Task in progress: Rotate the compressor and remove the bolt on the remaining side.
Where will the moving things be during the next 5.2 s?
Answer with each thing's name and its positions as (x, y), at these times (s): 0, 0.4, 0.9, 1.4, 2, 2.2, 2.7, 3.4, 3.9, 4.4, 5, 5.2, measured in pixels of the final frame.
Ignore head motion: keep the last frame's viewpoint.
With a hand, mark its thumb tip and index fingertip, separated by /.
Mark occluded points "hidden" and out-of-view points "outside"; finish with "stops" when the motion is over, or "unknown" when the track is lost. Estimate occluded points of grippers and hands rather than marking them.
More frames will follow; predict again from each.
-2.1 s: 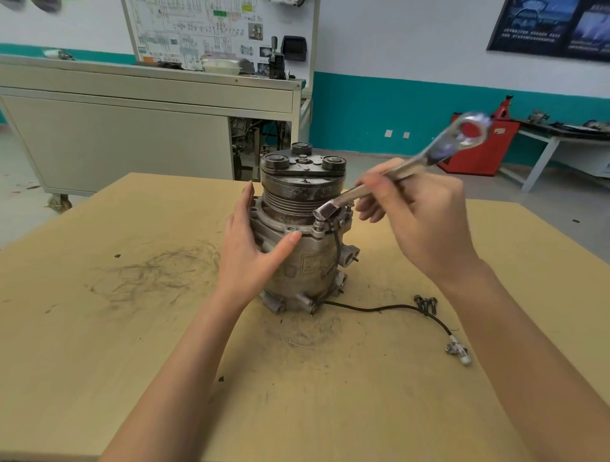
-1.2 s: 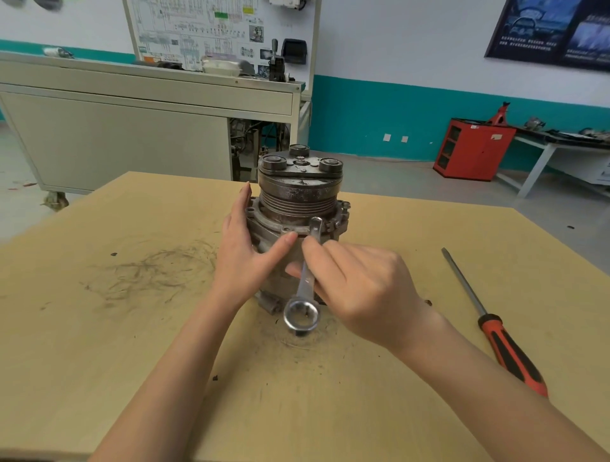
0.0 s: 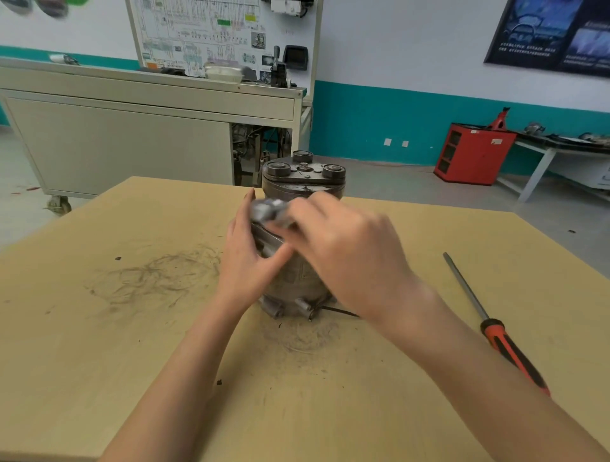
metal AC compressor with pulley: (299, 238) (302, 227) (302, 240) (301, 239) (302, 226) (301, 239) (302, 239) (298, 241) (301, 239) (302, 239) (299, 239) (302, 224)
silver offset ring wrench: (274, 212) (270, 265) (380, 204) (380, 158) (257, 255) (318, 271) (371, 202) (271, 216) (384, 258) (373, 194) (269, 206) (254, 249)
left hand: (296, 237)/(267, 186) (283, 231)/(254, 187) (302, 235)/(250, 186) (301, 235)/(250, 186) (287, 232)/(251, 187) (299, 233)/(250, 187) (301, 234)/(251, 187) (297, 235)/(257, 186) (299, 234)/(251, 187) (300, 235)/(251, 186) (299, 233)/(265, 190) (290, 235)/(254, 185)
right hand: (283, 218)/(295, 217) (281, 254)/(285, 246) (370, 198)/(371, 190) (349, 172)/(340, 179) (287, 240)/(280, 248) (312, 240)/(308, 236) (367, 197)/(359, 197) (299, 222)/(298, 219) (343, 229)/(328, 231) (369, 188)/(356, 191) (296, 216)/(297, 216) (287, 233)/(279, 246)

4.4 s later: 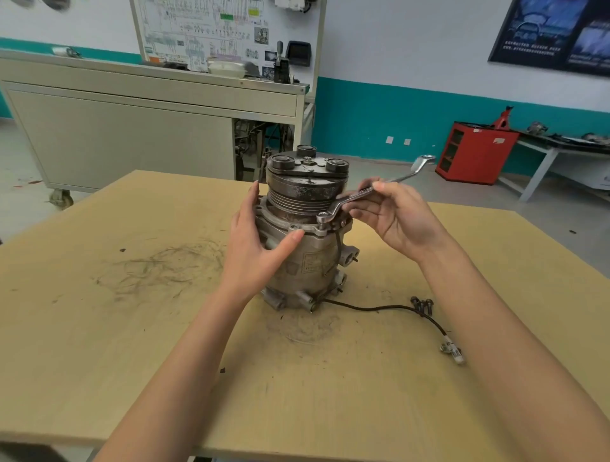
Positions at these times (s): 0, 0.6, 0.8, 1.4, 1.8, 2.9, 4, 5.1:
metal AC compressor with pulley: (305, 231) (302, 232) (305, 217) (305, 231) stops
silver offset ring wrench: (376, 189) (274, 198) (258, 240) (370, 196) (398, 145) (373, 189) (360, 220) (447, 288)
short hex bolt: (322, 222) (322, 222) (322, 222) (322, 223) (321, 223) (322, 222) (323, 219) (433, 307)
left hand: (303, 227)/(255, 179) (302, 226)/(268, 183) (293, 228)/(258, 178) stops
right hand: (371, 183)/(358, 186) (300, 208)/(301, 208) (291, 225)/(283, 237) (365, 194)/(361, 190) (360, 156)/(353, 170) (364, 186)/(360, 179) (322, 217)/(325, 216) (439, 297)/(447, 306)

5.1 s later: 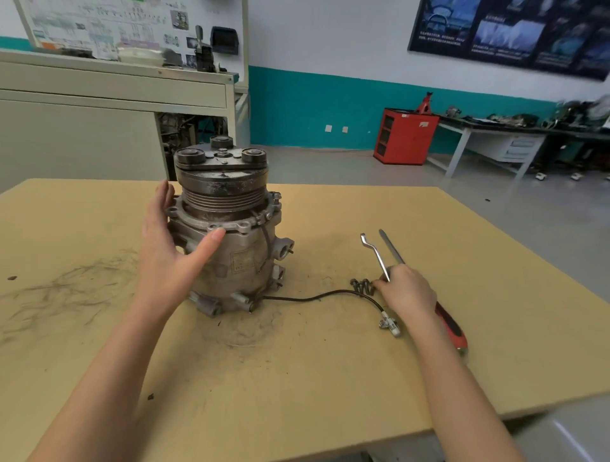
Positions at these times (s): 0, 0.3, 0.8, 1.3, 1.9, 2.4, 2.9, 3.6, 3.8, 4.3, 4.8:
metal AC compressor with pulley: (227, 231) (227, 231) (229, 230) (228, 226) (225, 226) (226, 226) (229, 225) (226, 225) (226, 226) (225, 216) (228, 224)
silver offset ring wrench: (382, 266) (384, 270) (405, 247) (381, 254) (382, 257) (365, 259) (366, 260) (280, 217) (255, 217) (184, 224) (328, 195)
left hand: (220, 227)/(165, 178) (219, 227)/(164, 179) (224, 228)/(165, 178) (258, 227)/(162, 158) (231, 226)/(161, 158) (218, 222)/(160, 157) (207, 217)/(168, 168) (234, 236)/(175, 181) (237, 235)/(177, 181) (223, 237)/(181, 184) (228, 234)/(178, 184)
right hand: (376, 276)/(384, 283) (376, 273)/(386, 286) (397, 244)/(386, 246) (369, 249)/(353, 260) (366, 254)/(352, 259) (352, 255)/(334, 263) (355, 253)/(334, 265) (254, 210)/(254, 191) (238, 213)/(240, 192) (218, 204)/(212, 216) (310, 191)/(298, 192)

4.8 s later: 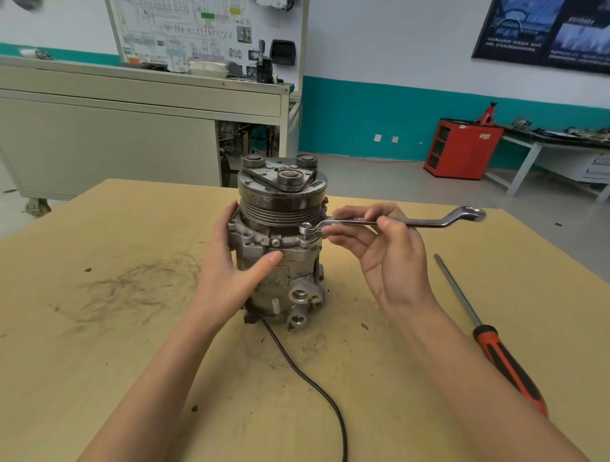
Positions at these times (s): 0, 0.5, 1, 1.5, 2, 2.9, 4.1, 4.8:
silver offset ring wrench: (391, 222) (389, 177) (304, 219) (390, 222) (399, 174) (367, 259) (242, 252) (359, 194)
right hand: (370, 215)/(358, 217) (381, 167)/(359, 182) (293, 226)/(301, 225) (375, 212)/(354, 215) (387, 161)/(367, 179) (325, 233)/(315, 230) (273, 232)/(276, 241) (361, 180)/(345, 189)

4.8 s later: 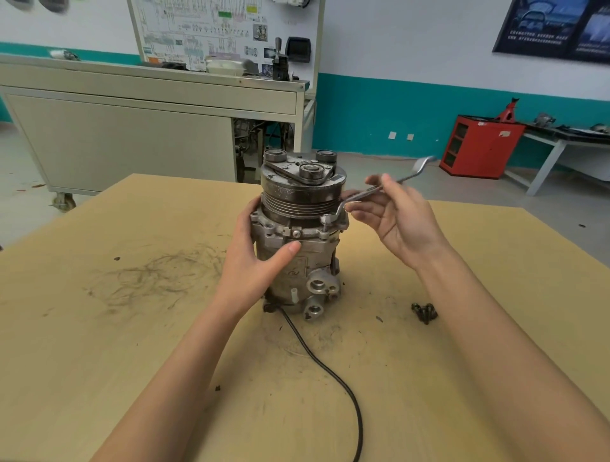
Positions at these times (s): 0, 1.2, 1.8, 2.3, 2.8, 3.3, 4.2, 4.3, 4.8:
silver offset ring wrench: (377, 189) (381, 204) (425, 153) (283, 212) (392, 204) (429, 160) (261, 220) (312, 248) (373, 182)
left hand: (301, 242)/(262, 193) (300, 243)/(264, 194) (301, 242)/(263, 193) (300, 243)/(267, 195) (298, 243)/(263, 193) (298, 241)/(263, 193) (295, 240)/(272, 202) (295, 241)/(267, 197) (298, 241)/(263, 193)
right hand: (379, 175)/(364, 183) (378, 199)/(365, 201) (395, 148)/(385, 168) (300, 211)/(311, 215) (382, 200)/(370, 203) (415, 148)/(393, 166) (301, 209)/(291, 217) (311, 221)/(313, 229) (372, 169)/(360, 183)

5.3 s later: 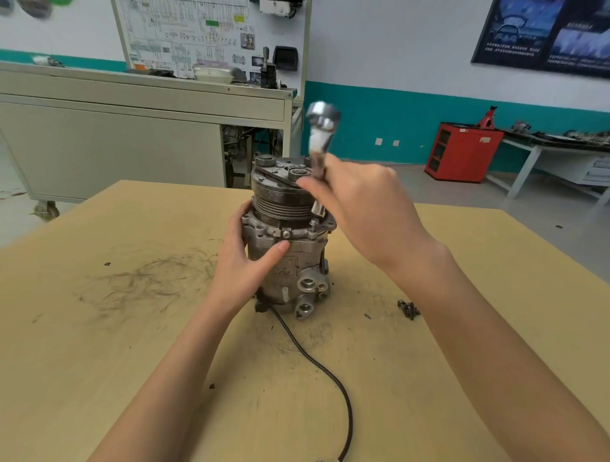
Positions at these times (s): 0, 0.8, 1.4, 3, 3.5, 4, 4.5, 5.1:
silver offset ring wrench: (318, 162) (385, 203) (397, 154) hidden (247, 240) (364, 200) (339, 201) (334, 209)
right hand: (302, 177)/(315, 177) (367, 197)/(354, 200) (368, 151)/(360, 165) unknown

